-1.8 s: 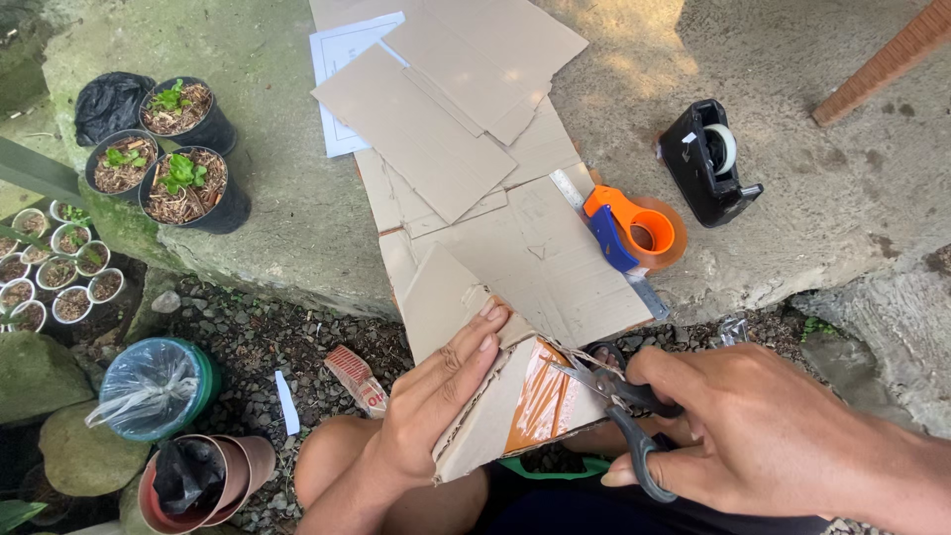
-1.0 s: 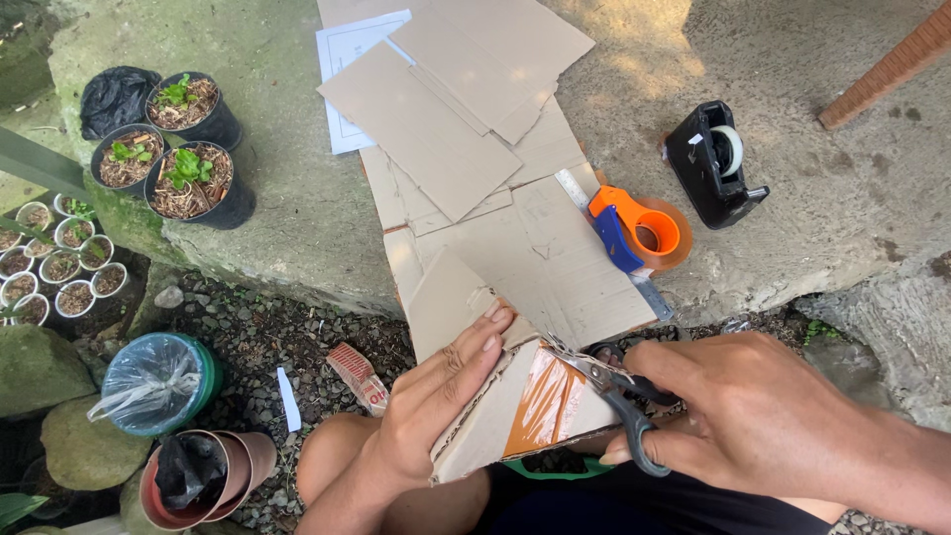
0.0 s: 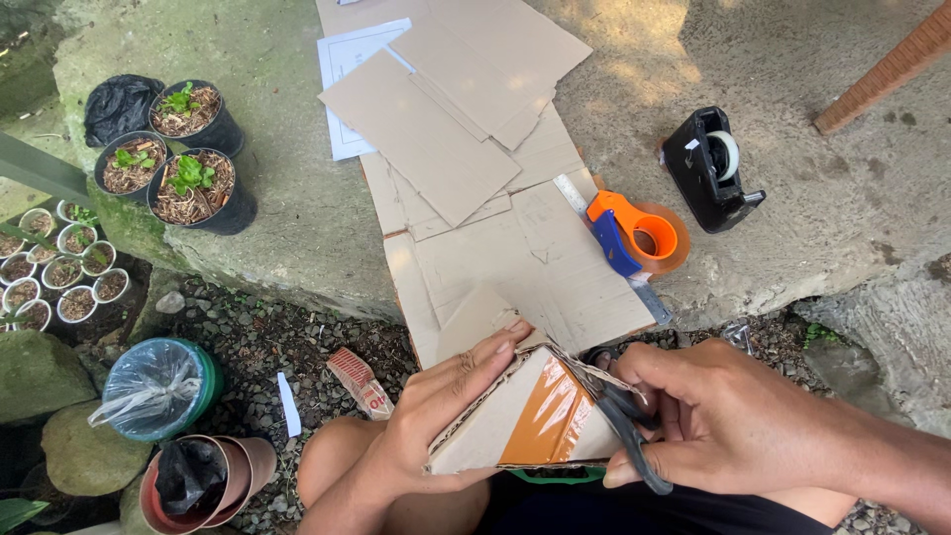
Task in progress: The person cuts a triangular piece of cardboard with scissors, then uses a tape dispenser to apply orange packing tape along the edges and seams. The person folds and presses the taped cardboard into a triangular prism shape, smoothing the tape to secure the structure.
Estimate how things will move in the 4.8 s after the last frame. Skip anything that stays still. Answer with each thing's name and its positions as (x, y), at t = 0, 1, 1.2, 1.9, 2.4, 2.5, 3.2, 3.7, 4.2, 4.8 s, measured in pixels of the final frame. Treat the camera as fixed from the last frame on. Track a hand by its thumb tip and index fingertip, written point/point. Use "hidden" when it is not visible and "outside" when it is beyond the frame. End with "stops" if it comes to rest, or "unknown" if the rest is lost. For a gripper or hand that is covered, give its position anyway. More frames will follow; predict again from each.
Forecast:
triangular cardboard box with orange tape: (520, 401) (521, 402) (523, 410) (529, 426) (539, 431) (540, 435) (525, 452) (528, 464) (533, 473) (531, 477)
gray-handled scissors: (612, 404) (614, 400) (622, 400) (629, 406) (623, 417) (621, 418) (633, 413) (645, 417) (638, 436) (637, 431)
left hand: (517, 456)/(507, 343) (519, 458)/(514, 345) (514, 460)/(509, 343) (508, 479)/(510, 348) (510, 479)/(518, 352) (508, 482)/(521, 356) (489, 497)/(523, 368) (497, 497)/(531, 370) (497, 509)/(540, 379) (496, 509)/(539, 380)
right hand: (619, 476)/(632, 418) (628, 473)/(648, 418) (646, 456)/(647, 396) (625, 460)/(617, 402) (653, 431)/(616, 376) (651, 431)/(609, 378) (698, 433)/(672, 413) (709, 440)/(676, 408) (722, 460)/(694, 433) (699, 453)/(659, 415)

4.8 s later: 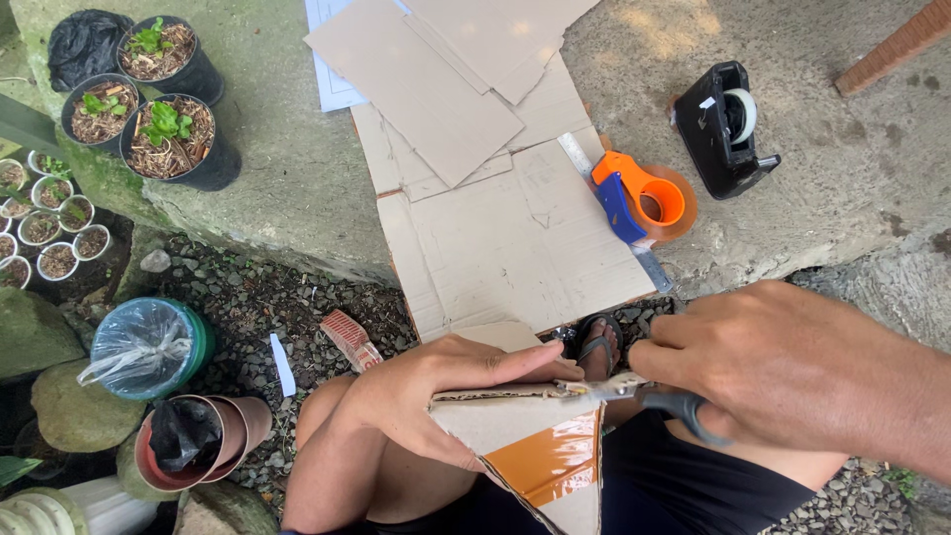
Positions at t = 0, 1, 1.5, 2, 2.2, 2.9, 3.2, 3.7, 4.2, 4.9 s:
triangular cardboard box with orange tape: (535, 443) (536, 444) (541, 447) (542, 447) (541, 447) (541, 447) (530, 421) (489, 328) (437, 262) (464, 309)
gray-handled scissors: (642, 394) (633, 409) (630, 414) (626, 410) (626, 408) (616, 398) (652, 266) (685, 206) (679, 277) (593, 253)
left hand: (497, 472)/(547, 343) (497, 473)/(550, 347) (502, 481)/(556, 355) (503, 479)/(558, 352) (501, 482)/(556, 354) (496, 479)/(557, 355) (495, 452)/(527, 313) (476, 355)/(467, 315) (457, 379)/(464, 376) (472, 344)/(396, 250)
right hand: (706, 418)/(667, 379) (723, 427)/(695, 390) (708, 424)/(668, 388) (701, 410)/(655, 376) (692, 407)/(643, 372) (666, 387)/(645, 370) (632, 314)/(647, 264) (682, 229)/(696, 192) (640, 303)/(663, 275) (586, 263)/(603, 256)

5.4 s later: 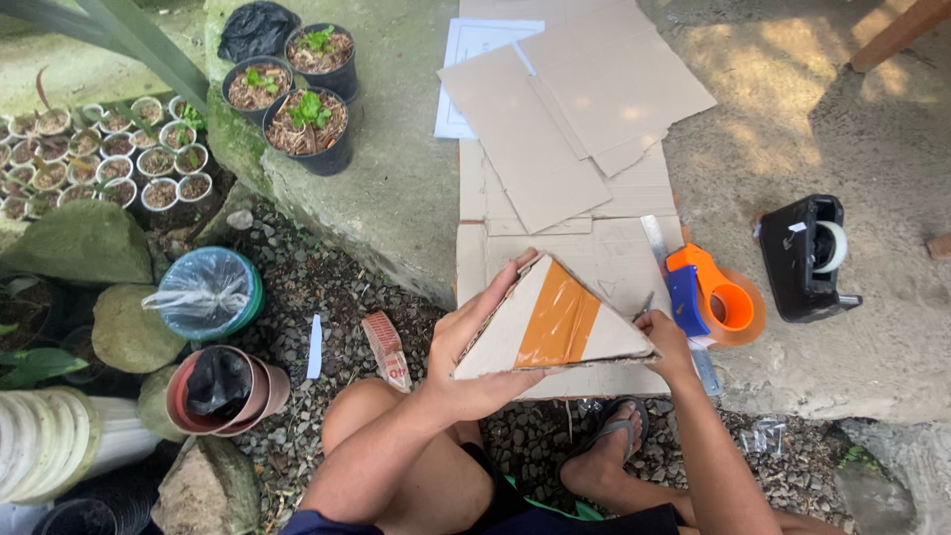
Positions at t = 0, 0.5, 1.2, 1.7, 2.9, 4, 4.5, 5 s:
triangular cardboard box with orange tape: (553, 322) (559, 303) (581, 291) (586, 295) (622, 391) (598, 367) (612, 355) (634, 439)
left hand: (549, 368)/(513, 260) (566, 350)/(514, 244) (572, 342)/(511, 234) (588, 354)/(527, 241) (609, 424)/(569, 329) (572, 408)/(578, 300) (586, 408)/(589, 293) (595, 487)/(635, 368)
right hand: (633, 333)/(641, 327) (662, 330)/(663, 287) (638, 320)/(627, 302) (643, 318)/(632, 293) (680, 429)/(679, 349) (689, 460)/(680, 352) (656, 412)/(690, 354) outside/(697, 375)

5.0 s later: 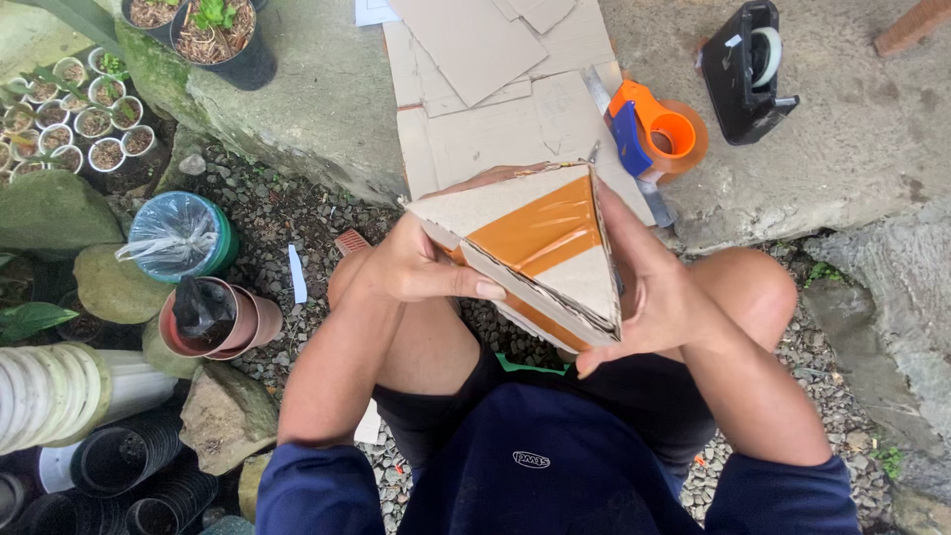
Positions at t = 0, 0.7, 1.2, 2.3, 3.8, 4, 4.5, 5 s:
triangular cardboard box with orange tape: (532, 245) (526, 299) (539, 360) (566, 326) (569, 345) stops
left hand: (499, 292)/(528, 180) (524, 344)/(494, 255) (555, 447)/(479, 345) (571, 404)/(521, 315) (545, 350)/(610, 325) (545, 353)/(608, 324) (540, 343)/(618, 318) (514, 390)/(557, 278)
right hand: (583, 371)/(590, 177) (580, 344)/(574, 286) (585, 359)/(626, 306) (570, 390)/(621, 322) (568, 400)/(608, 353) (567, 399)/(605, 351) (601, 455)/(637, 375) (636, 189)/(667, 161)

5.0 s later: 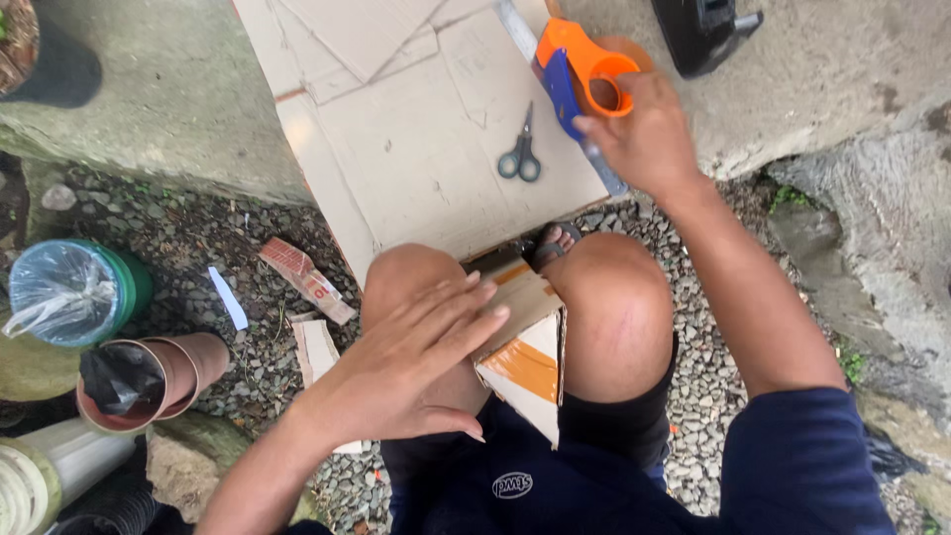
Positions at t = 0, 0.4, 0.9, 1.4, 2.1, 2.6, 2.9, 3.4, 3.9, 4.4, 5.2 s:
triangular cardboard box with orange tape: (523, 342) (523, 342) (523, 342) (523, 342) (523, 342) (540, 362) (540, 359) (547, 354) (549, 347) (547, 330) (525, 327)
orange and blue packing tape dispenser: (588, 80) (596, 76) (678, 214) (640, 389) (632, 413) (638, 412) (633, 409) (639, 420) (653, 424) (661, 424) (654, 448)
left hand: (473, 440)/(499, 308) (432, 380)/(423, 310) (465, 310)/(469, 239) (551, 353)/(566, 341) (507, 321)/(503, 320) (508, 313)/(494, 315) (516, 314)/(507, 317) (518, 327)/(516, 282) (537, 370)/(547, 330) (595, 395)/(541, 324) (553, 400)/(516, 318)
right hand: (583, 124)/(617, 81) (556, 111)/(600, 99) (743, 254)/(733, 193) (726, 408)/(709, 331) (710, 413)/(707, 349) (674, 393)/(709, 379) (672, 390)/(706, 378) (691, 415)/(709, 380) (710, 437)/(723, 384) (706, 443)/(717, 386) (713, 428)/(712, 375)

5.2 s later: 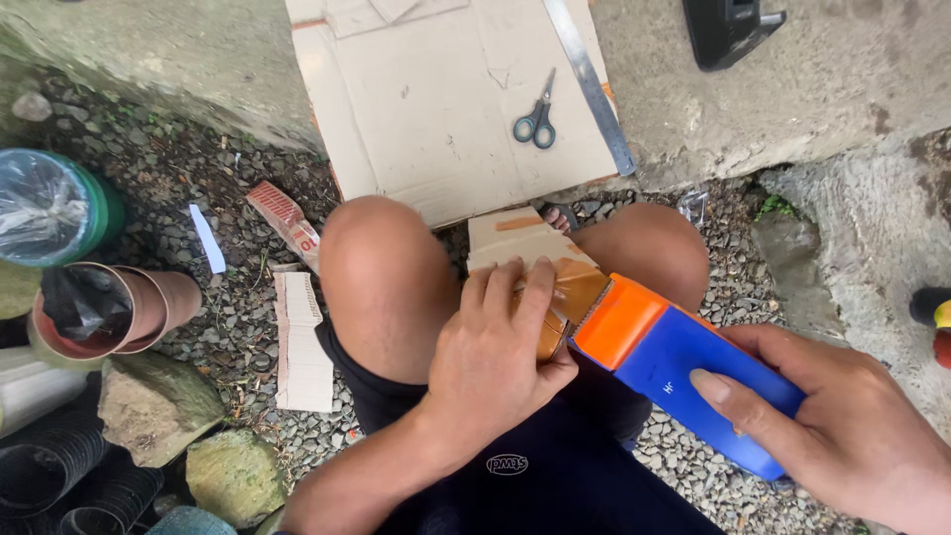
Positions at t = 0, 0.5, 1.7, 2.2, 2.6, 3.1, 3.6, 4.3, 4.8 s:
triangular cardboard box with orange tape: (535, 285) (549, 291) outside outside outside outside outside outside outside
orange and blue packing tape dispenser: (681, 366) (761, 310) (573, 141) (595, 134) (600, 127) (614, 103) (605, 86) (639, 113) (677, 108)
left hand: (560, 350)/(540, 260) (567, 387)/(550, 211) (458, 45)/outside (472, 48)/outside (463, 42)/outside outside outside outside outside
right hand: (710, 389)/(710, 346) (841, 336)/(804, 289) (617, 159)/(598, 132) (573, 218)/(638, 76) (578, 194)/(611, 61) (618, 156)/(633, 7) (599, 138)/outside (617, 139)/(602, 11) (611, 56)/(570, 5)

